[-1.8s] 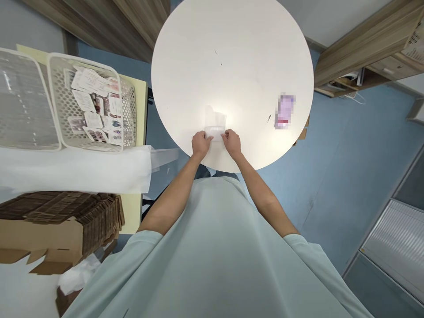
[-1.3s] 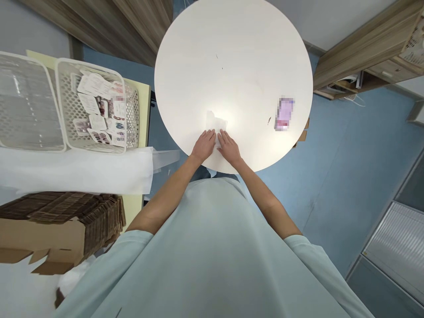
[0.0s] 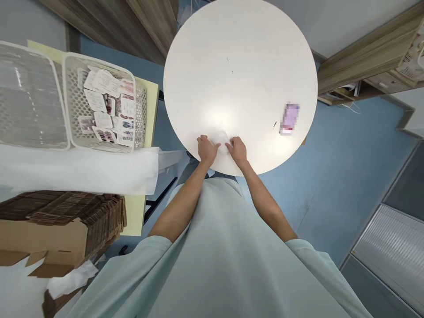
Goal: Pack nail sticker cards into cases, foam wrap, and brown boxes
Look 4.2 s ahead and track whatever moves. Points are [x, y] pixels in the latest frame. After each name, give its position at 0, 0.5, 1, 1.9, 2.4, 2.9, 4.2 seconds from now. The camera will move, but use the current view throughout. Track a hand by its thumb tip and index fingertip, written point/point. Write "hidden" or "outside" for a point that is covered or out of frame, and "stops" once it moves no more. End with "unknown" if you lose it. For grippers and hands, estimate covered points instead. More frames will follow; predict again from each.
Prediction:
white foam-wrapped case: [221, 140] [205, 136] [193, 131] stops
brown cardboard mailer box: [41, 245] [41, 245] [41, 245] [41, 245] [41, 245] [26, 242] [25, 262]
left hand: [219, 144]/[208, 136] [200, 138]/[198, 133] [187, 134]/[190, 131] [139, 215]/[139, 200] [91, 238]/[90, 229] [82, 234]/[93, 225] [71, 265]/[96, 251]
right hand: [227, 143]/[228, 140] [209, 141]/[213, 135] [201, 140]/[205, 131] [179, 185]/[179, 169] [116, 235]/[116, 215] [95, 241]/[81, 230] [101, 265]/[133, 240]

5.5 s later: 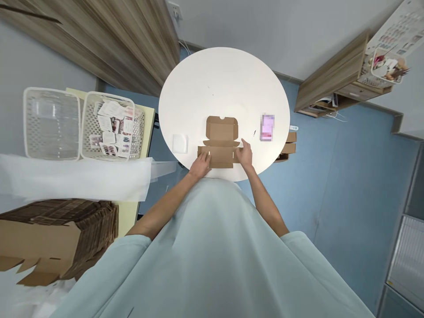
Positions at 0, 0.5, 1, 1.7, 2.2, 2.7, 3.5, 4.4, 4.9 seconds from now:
white foam-wrapped case: [180, 143] [180, 143] [180, 143] [180, 143] [180, 143] [180, 143] [180, 143] [180, 143] [189, 148]
left hand: [210, 168]/[211, 155] [211, 164]/[202, 145] [203, 159]/[201, 147] [208, 157]/[206, 155] [205, 158]/[206, 156] [212, 152]/[206, 144] stops
right hand: [237, 148]/[241, 139] [220, 155]/[229, 138] [221, 164]/[229, 142] [219, 166]/[227, 143] [218, 166]/[226, 145] [219, 166]/[226, 145] [232, 157]/[232, 158] [233, 159]/[234, 161] [235, 157]/[236, 158]

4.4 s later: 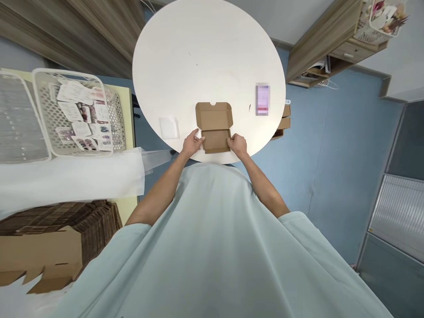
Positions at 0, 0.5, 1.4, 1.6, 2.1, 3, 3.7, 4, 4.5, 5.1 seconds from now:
white foam-wrapped case: [169, 127] [181, 130] [215, 137] [219, 139] [220, 139] [221, 128] [221, 128] [221, 128] hidden hidden
right hand: [230, 138]/[231, 141] [231, 137]/[233, 138] [218, 137]/[222, 132] [224, 138]/[226, 137] [223, 141]/[219, 135] [225, 129]/[226, 127] [224, 111]/[230, 103] [225, 128]/[228, 115] [228, 146]/[227, 132] [229, 144]/[228, 132]

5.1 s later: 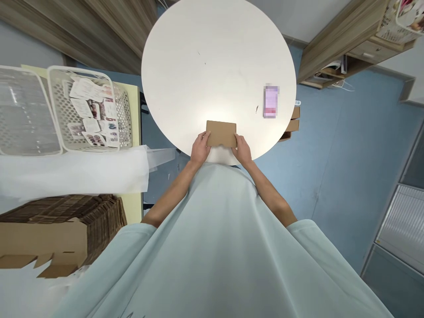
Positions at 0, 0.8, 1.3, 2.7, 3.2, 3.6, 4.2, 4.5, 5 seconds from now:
brown cardboard mailer box: [221, 134] [222, 133] [222, 133] [222, 133] [221, 135] [221, 137] [220, 146] [220, 148] [220, 161]
left hand: [209, 145]/[211, 131] [209, 131]/[209, 127] [206, 133]/[207, 125] [208, 134]/[206, 127] [209, 137]/[207, 131] [209, 139]/[206, 134] [210, 155]/[208, 151] [210, 155]/[209, 152] [209, 165]/[206, 160]
right hand: [233, 146]/[233, 133] [235, 131]/[235, 130] [236, 133]/[234, 126] [235, 133]/[236, 128] [234, 135]/[234, 129] [234, 138]/[234, 131] [233, 151]/[232, 148] [232, 153]/[231, 150] [234, 169]/[235, 162]

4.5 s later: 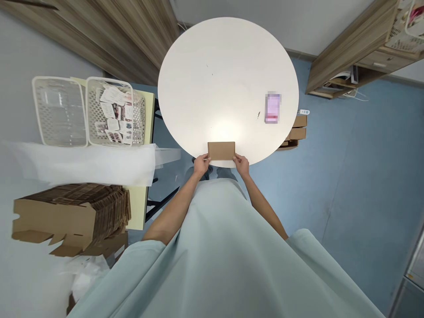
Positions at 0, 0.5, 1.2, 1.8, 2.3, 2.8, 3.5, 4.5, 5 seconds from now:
brown cardboard mailer box: [221, 150] [220, 162] [247, 191] [306, 194] [323, 171] [323, 141] [311, 125] [297, 132] [297, 132]
left hand: [212, 157]/[211, 155] [209, 166]/[207, 161] [232, 192]/[231, 185] [293, 198]/[283, 188] [314, 175]/[301, 168] [310, 147]/[304, 144] unknown
right hand: [233, 156]/[233, 153] [232, 170]/[235, 165] [259, 202]/[260, 196] [315, 205]/[309, 199] [332, 181]/[325, 180] [337, 149]/[331, 152] [321, 127]/[320, 131] unknown

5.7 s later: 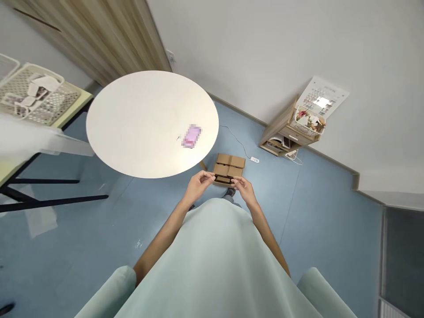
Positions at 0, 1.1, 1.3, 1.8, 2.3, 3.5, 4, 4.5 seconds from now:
left hand: [217, 177]/[211, 180] outside/[6, 195] outside outside outside/[6, 111] outside outside/[4, 105] outside
right hand: [233, 179]/[232, 179] [39, 178]/[62, 177] [8, 156]/[35, 159] outside/[14, 130] outside outside outside outside

